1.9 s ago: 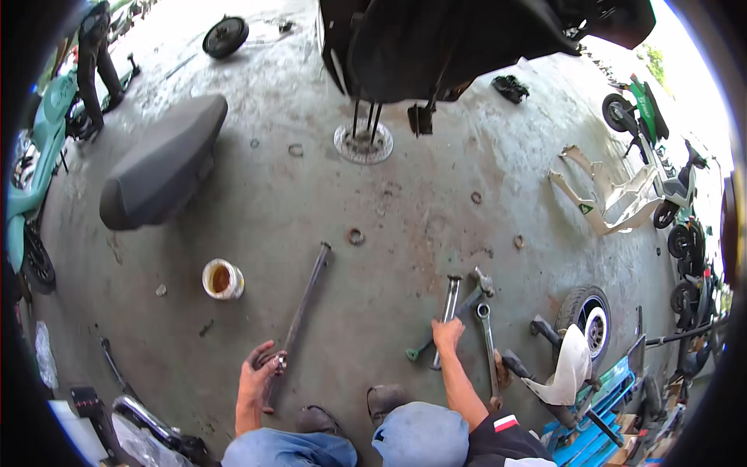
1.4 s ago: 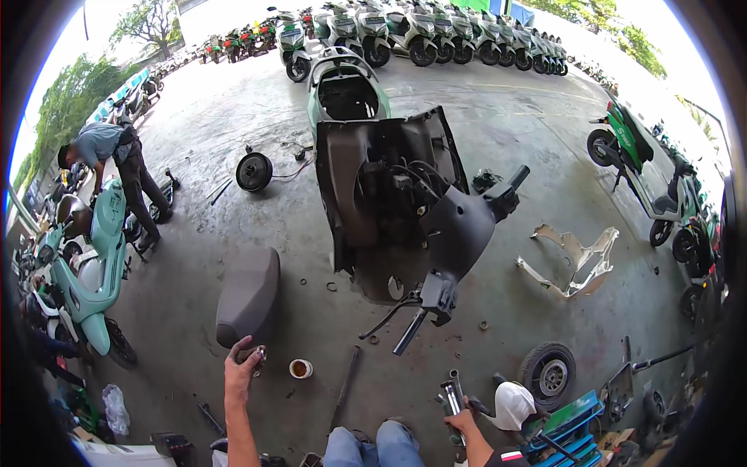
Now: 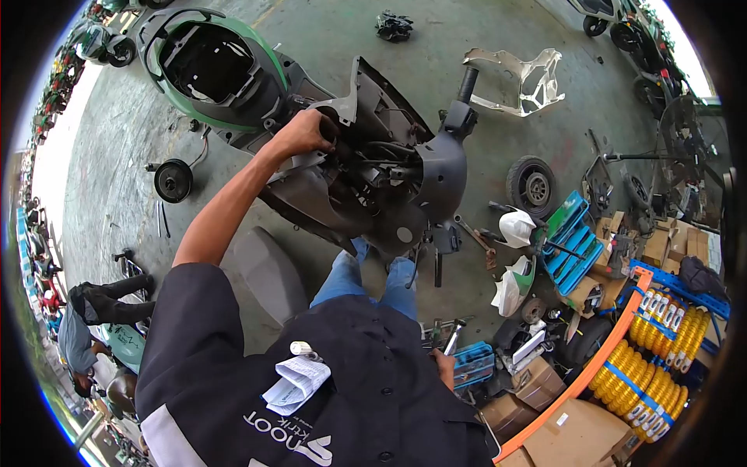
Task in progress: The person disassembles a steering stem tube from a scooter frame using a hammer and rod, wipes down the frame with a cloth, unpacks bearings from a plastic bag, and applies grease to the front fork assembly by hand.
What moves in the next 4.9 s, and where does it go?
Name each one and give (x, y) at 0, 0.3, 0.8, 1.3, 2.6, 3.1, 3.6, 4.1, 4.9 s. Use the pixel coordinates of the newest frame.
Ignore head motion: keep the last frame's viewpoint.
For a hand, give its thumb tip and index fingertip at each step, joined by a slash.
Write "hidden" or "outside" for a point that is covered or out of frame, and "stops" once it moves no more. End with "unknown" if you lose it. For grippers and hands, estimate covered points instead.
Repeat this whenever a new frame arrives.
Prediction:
flanged steel tube: (452, 343) (447, 344) (449, 328) (500, 325) (452, 247) (486, 271) (505, 288) (180, 197) (234, 84)
green-handled ball-peen hammer: (435, 348) (432, 348) (433, 337) (480, 325) (431, 213) (455, 234) (537, 230) (496, 321) (433, 335)
left hand: (330, 150)/(333, 132) (331, 149)/(335, 132) (332, 149)/(337, 133) (314, 127)/(314, 110) (465, 275)/(479, 267) (486, 300)/(495, 281) (556, 332)/(553, 264) (196, 178)/(186, 171) (231, 89)/(271, 83)
right hand: (432, 351)/(435, 357) (428, 350)/(430, 355) (433, 336)/(437, 342) (475, 326)/(480, 331) (437, 276)/(446, 240) (471, 211)/(452, 217) (545, 212)/(541, 215) (495, 310)/(495, 312) (424, 331)/(426, 328)

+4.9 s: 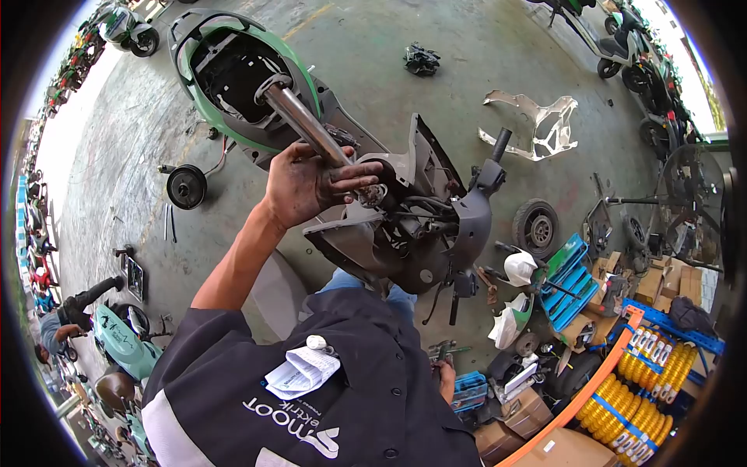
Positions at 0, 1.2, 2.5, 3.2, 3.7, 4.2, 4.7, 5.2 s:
flanged steel tube: (317, 138) (349, 148) (352, 137) (330, 141) (351, 156) (355, 156) (352, 141) (353, 137)
green-handled ball-peen hammer: (444, 367) (459, 363) outside (493, 126) (505, 350) (456, 377) (516, 178) (352, 65)
left hand: (312, 142)/(358, 147) (354, 133)/(364, 134) (368, 135)/(360, 153) (342, 124)/(338, 142) (356, 128)/(348, 145) (363, 136)/(354, 153) (370, 133)/(363, 145) (368, 133)/(360, 151)
right hand: (436, 363)/(437, 361) (453, 363)/(466, 361) outside (450, 109)/(484, 143) (513, 337)/(498, 344) (461, 367)/(454, 372) (512, 170)/(516, 203) (317, 68)/(381, 80)

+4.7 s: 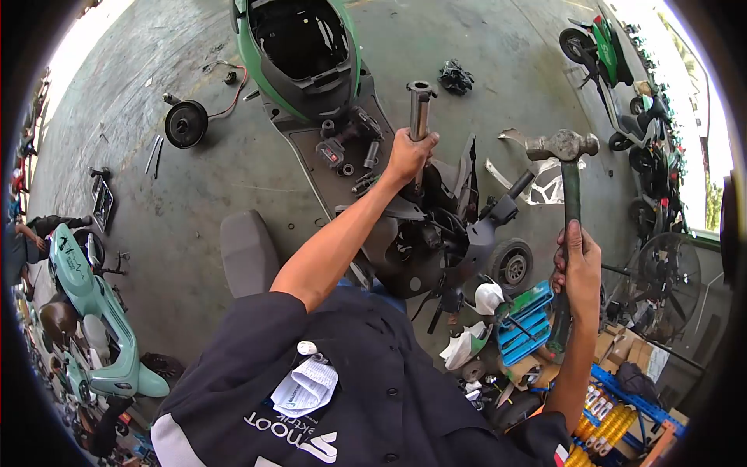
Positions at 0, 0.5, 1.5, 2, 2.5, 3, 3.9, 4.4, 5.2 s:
flanged steel tube: (418, 138) (420, 134) (427, 142) (424, 144) (404, 130) (415, 144) (423, 141) stops
green-handled ball-peen hammer: (572, 228) (514, 88) (589, 26) hidden (602, 192) (465, 380) (600, 210) outside (498, 99)
left hand: (437, 137)/(427, 145) (437, 137)/(423, 150) (440, 146)/(435, 150) (437, 148)/(430, 153) (423, 126)/(413, 136) (428, 128)/(417, 139) (442, 142)/(431, 150) stops
right hand: (574, 221)/(563, 246) (482, 71)/(528, 113) outside/(585, 1) unknown

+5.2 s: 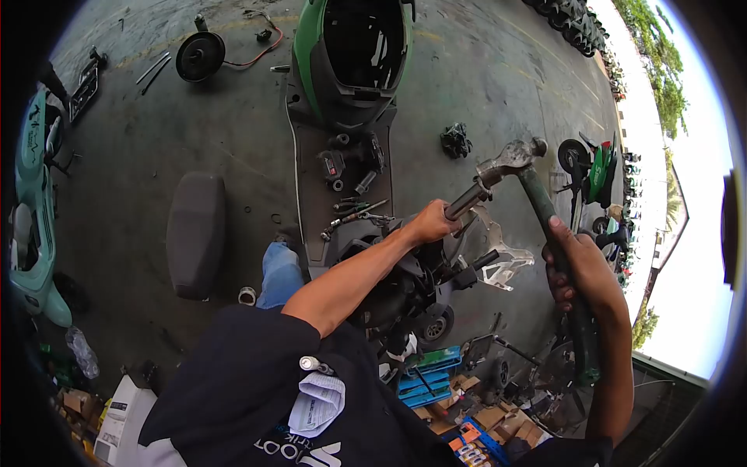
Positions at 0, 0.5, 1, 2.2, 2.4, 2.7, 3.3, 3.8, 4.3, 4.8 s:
flanged steel tube: (449, 212) (450, 217) (447, 213) (288, 142) (302, 197) (407, 340) (346, 386) (325, 350) stops
green-handled ball-peen hammer: (560, 251) (599, 298) (659, 240) (374, 417) (334, 418) (347, 416) (306, 413) (315, 384) (309, 375) (309, 375)
left hand: (463, 220)/(448, 223) (462, 230)/(451, 231) (462, 222)/(448, 226) (331, 155)/(311, 162) (348, 222)/(331, 217) (428, 356)/(426, 340) (358, 402)/(360, 391) (330, 361)/(334, 358) (358, 358)/(364, 357) (355, 380)/(354, 377)
right hand: (550, 221)/(559, 266) (605, 279)/(590, 314) (657, 218)/(641, 256) (370, 406)/(362, 416) (332, 411)/(329, 414) (358, 409)/(361, 404) (309, 411)/(310, 409) (313, 382)/(316, 384) (300, 378)/(300, 378) (337, 392)/(339, 391)

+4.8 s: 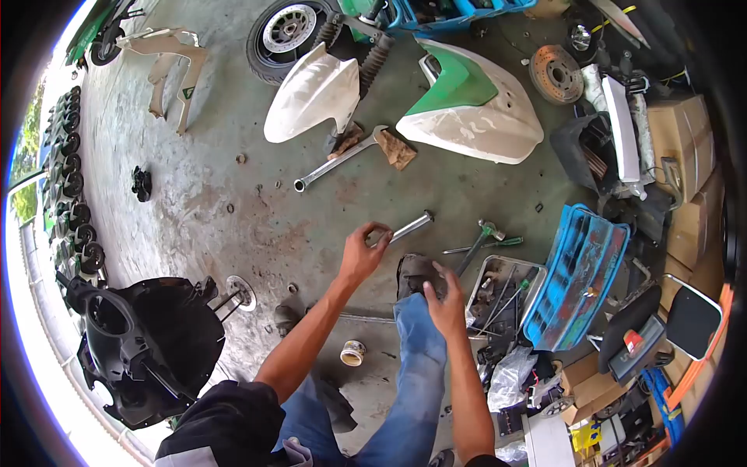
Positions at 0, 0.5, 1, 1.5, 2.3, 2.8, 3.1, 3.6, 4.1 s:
brown rag: (396, 149) (390, 154) (506, 407) (136, 463) (106, 387) (109, 383) (101, 387) (105, 382) (111, 377)
left hand: (388, 232)/(386, 227) (329, 325)/(330, 320) (243, 407)/(243, 393) outside (122, 424)/(122, 422) stops
right hand: (431, 281)/(439, 265) (395, 162)/(396, 153) (502, 424)/(507, 415) outside/(121, 465) (107, 398)/(106, 393) (110, 394)/(109, 388) (94, 387)/(97, 384) (104, 388)/(103, 382) (112, 387)/(108, 374)

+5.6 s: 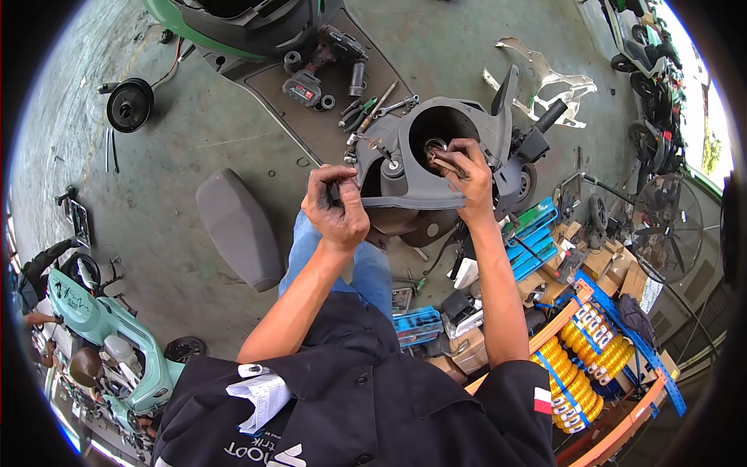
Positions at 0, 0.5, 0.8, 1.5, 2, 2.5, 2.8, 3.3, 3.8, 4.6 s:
brown rag: (445, 162) (479, 159) (440, 158) (435, 158) (455, 159) (456, 153) (437, 146) (467, 159) (465, 178) (482, 218)
right hand: (439, 168)/(440, 153) (473, 149)/(474, 147) (432, 158)/(434, 148) (433, 161)/(434, 153) (453, 150)/(452, 144) (449, 150)/(456, 143) (435, 151)/(441, 145) (456, 165)/(459, 150) (460, 182)/(458, 162) (484, 213)/(477, 208)

